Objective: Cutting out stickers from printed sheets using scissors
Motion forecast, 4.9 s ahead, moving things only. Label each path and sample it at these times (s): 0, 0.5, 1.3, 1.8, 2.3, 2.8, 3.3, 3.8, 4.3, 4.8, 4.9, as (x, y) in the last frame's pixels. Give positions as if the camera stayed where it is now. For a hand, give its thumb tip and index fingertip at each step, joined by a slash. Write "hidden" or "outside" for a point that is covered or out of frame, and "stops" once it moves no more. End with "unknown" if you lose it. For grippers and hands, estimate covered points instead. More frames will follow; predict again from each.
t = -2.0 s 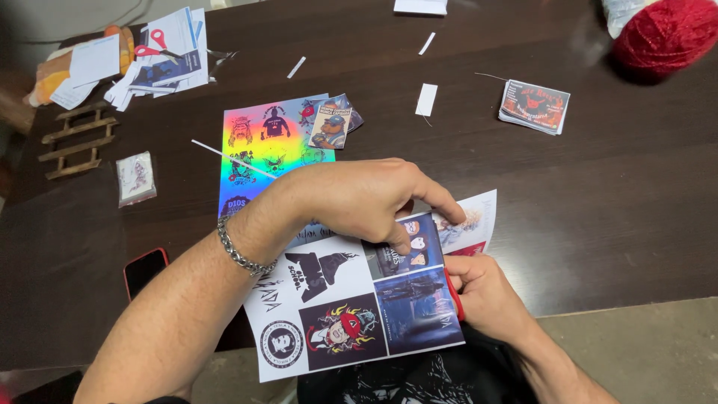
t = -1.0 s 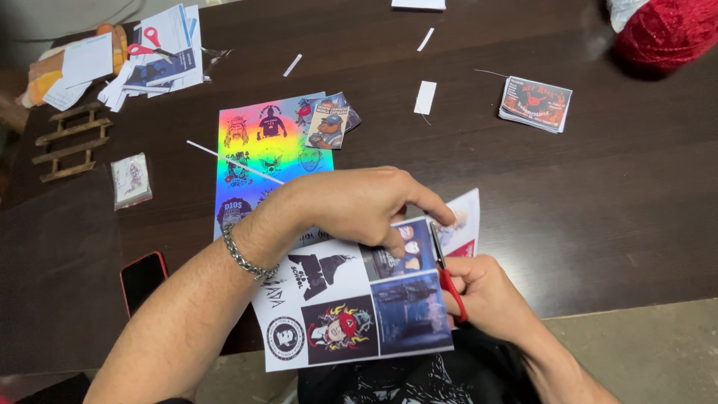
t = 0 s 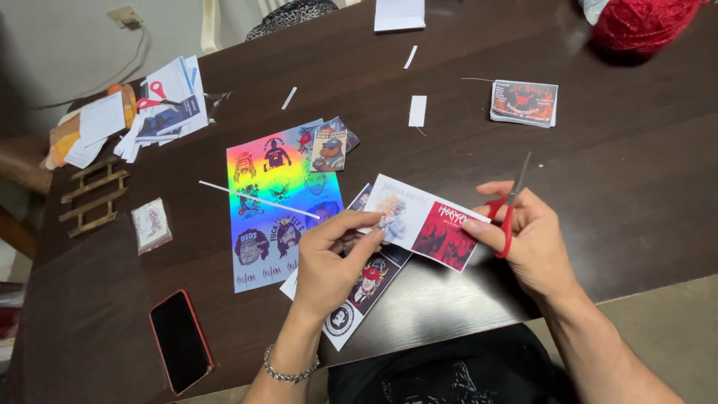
red-handled scissors: (509, 204) (504, 208) (489, 224) (469, 237) (415, 279) (414, 278) stops
red Hermetica sticker: (448, 235) (441, 241) (402, 260) (348, 234) (362, 236) (363, 239) (357, 237) (358, 236) (353, 238) (359, 239) (359, 238)
white Megadeth sticker: (396, 212) (384, 226) (445, 213) (405, 203) (422, 214) (425, 216) (420, 211) (421, 209) (415, 210) (422, 213) (421, 213)
left hand: (381, 236)/(379, 218) (401, 261)/(395, 247) (406, 273)/(408, 250) (369, 247)/(376, 250) (378, 251)/(388, 252) (380, 254)/(387, 252) (374, 251)/(382, 250) (373, 251)/(382, 248) (365, 244)/(349, 274) (372, 243)/(366, 273) (372, 243)/(366, 272)
right hand: (467, 227)/(480, 189) (458, 228)/(472, 201) (445, 239)/(450, 219) (433, 256)/(438, 235) (399, 311)/(399, 298) (396, 309)/(395, 292) (389, 303)/(391, 292) stops

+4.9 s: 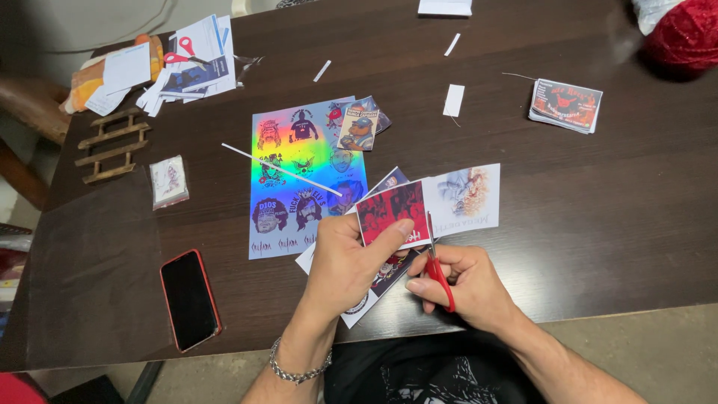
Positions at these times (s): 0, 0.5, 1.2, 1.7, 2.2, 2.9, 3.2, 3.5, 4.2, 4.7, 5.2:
red-handled scissors: (434, 261) (434, 260) (431, 257) (428, 258) (428, 259) (425, 254) (441, 256) (442, 257) (437, 243) (466, 208) (454, 215)
red Hermetica sticker: (394, 217) (392, 216) (391, 225) (388, 227) (387, 231) (383, 226) (401, 242) (404, 244) (401, 235) (403, 207) (390, 197)
white Megadeth sticker: (462, 199) (463, 198) (455, 204) (450, 204) (450, 210) (440, 205) (453, 211) (459, 213) (449, 201) (447, 173) (447, 173)
left hand: (406, 223)/(396, 252) (406, 222)/(378, 256) (397, 223)/(396, 233) (396, 225)/(397, 235) (397, 228)/(398, 239) (389, 211)/(395, 212) (402, 224)/(408, 227) (407, 225)/(412, 230) (405, 217)/(408, 222) (394, 196)/(398, 226) (405, 204)/(405, 219)
right hand: (409, 286)/(413, 280) (406, 277)/(416, 286) (404, 284)/(404, 277) (400, 281)/(402, 278) (398, 279)/(402, 279) (404, 286)/(404, 287) (414, 282)/(414, 282) (413, 281)/(413, 277) (410, 264)/(409, 259) (430, 233)/(432, 203) (431, 243)/(425, 220)

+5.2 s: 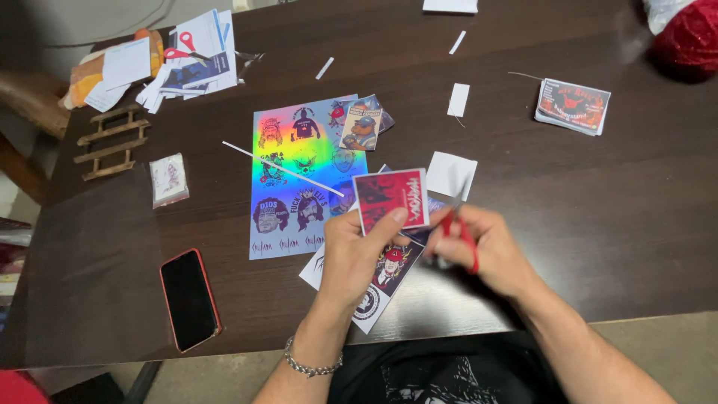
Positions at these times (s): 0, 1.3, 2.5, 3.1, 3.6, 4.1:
red-handled scissors: (455, 219) (434, 257) (436, 260) (437, 260) (436, 257) (429, 244)
red Hermetica sticker: (392, 201) (391, 209) (391, 214) (396, 221) (396, 221) (391, 214)
left hand: (407, 208)/(406, 223) (404, 218)/(408, 225) (409, 224)/(409, 240) (409, 227)/(410, 249) (411, 227)/(410, 246) (405, 220)/(404, 237)
right hand: (432, 247)/(426, 222) (410, 282)/(408, 263) (410, 288)/(412, 282) (407, 282)/(407, 278) (405, 279)/(408, 281) (401, 261)/(404, 264)

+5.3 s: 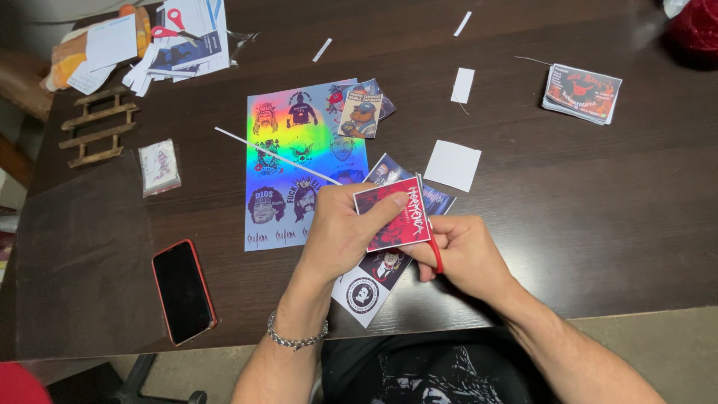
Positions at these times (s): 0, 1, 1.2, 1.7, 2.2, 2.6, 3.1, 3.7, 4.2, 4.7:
red-handled scissors: (431, 230) (491, 156) (490, 152) (523, 139) (587, 231) (595, 238) (637, 244) (533, 227) (478, 219) (451, 238)
red Hermetica sticker: (393, 214) (426, 195) (424, 189) (396, 154) (361, 113) stops
white Megadeth sticker: (452, 165) (452, 165) (452, 165) (452, 165) (452, 165) (465, 171) (522, 235) (461, 241) (434, 226) (405, 217)
left hand: (401, 201)/(394, 220) (404, 216)/(403, 235) (404, 203)/(400, 222) (378, 176)/(380, 193) (363, 119)/(323, 164) (476, 207)/(463, 169) (499, 327)/(515, 242) (441, 240)/(434, 249) (409, 210)/(405, 230) (413, 205)/(411, 230)
right hand: (402, 249)/(405, 250) (447, 179)/(450, 158) (445, 176)/(442, 155) (468, 155)/(480, 135) (535, 237)/(542, 225) (543, 245)/(548, 234) (589, 236)/(589, 229) (489, 249)/(493, 211) (434, 243)/(445, 214) (424, 264)/(423, 253)

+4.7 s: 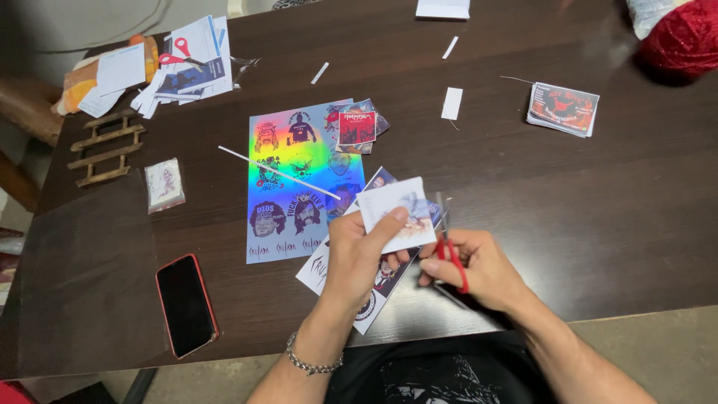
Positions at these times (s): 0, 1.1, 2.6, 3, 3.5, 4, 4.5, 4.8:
red-handled scissors: (444, 244) (443, 249) (477, 223) (485, 211) (482, 212) (462, 210) (450, 255) (454, 249)
white Megadeth sticker: (396, 215) (408, 235) (411, 237) (414, 214) (412, 211) (378, 199) (431, 195) (381, 156)
left hand: (407, 210)/(405, 235) (415, 232)/(408, 257) (412, 238)/(403, 247) (402, 238)/(403, 253) (398, 233)/(391, 243) (398, 214)/(399, 225) (444, 219)/(444, 221) (399, 172)/(401, 181)
right hand: (420, 269)/(418, 258) (407, 268)/(409, 264) (436, 245)/(447, 219) (444, 226)/(458, 211) (438, 232)/(451, 210) (437, 226)/(427, 210) (465, 286)/(421, 288) (436, 286)/(434, 265)

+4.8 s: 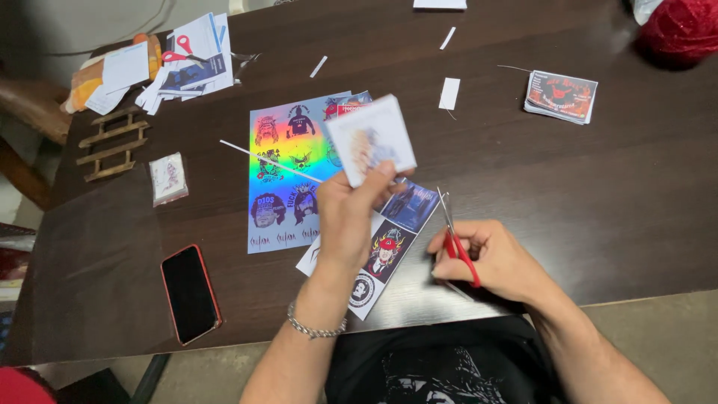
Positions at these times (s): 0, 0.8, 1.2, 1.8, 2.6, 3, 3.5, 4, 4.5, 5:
red-handled scissors: (452, 238) (445, 225) (443, 226) (442, 229) (446, 231) stops
white Megadeth sticker: (370, 140) (405, 171) (404, 170) (402, 171) (404, 176) (404, 177) (404, 178) (404, 181) (413, 187) (413, 187)
left hand: (394, 161)/(397, 170) (426, 190)/(425, 199) (420, 189)/(421, 198) (421, 192)/(422, 201) (428, 198)/(427, 206) (429, 197)/(427, 207) (430, 197)/(430, 207) (413, 182)/(411, 203) (422, 192)/(419, 212) (423, 193)/(418, 216)
right hand: (434, 274)/(433, 255) (421, 248)/(422, 242) (417, 250)/(419, 242) (418, 255)/(420, 243) (416, 258)/(418, 244) (419, 260)/(421, 248) (416, 256)/(424, 257) (416, 255)/(427, 263) (421, 251)/(428, 257) (421, 249)/(430, 259)

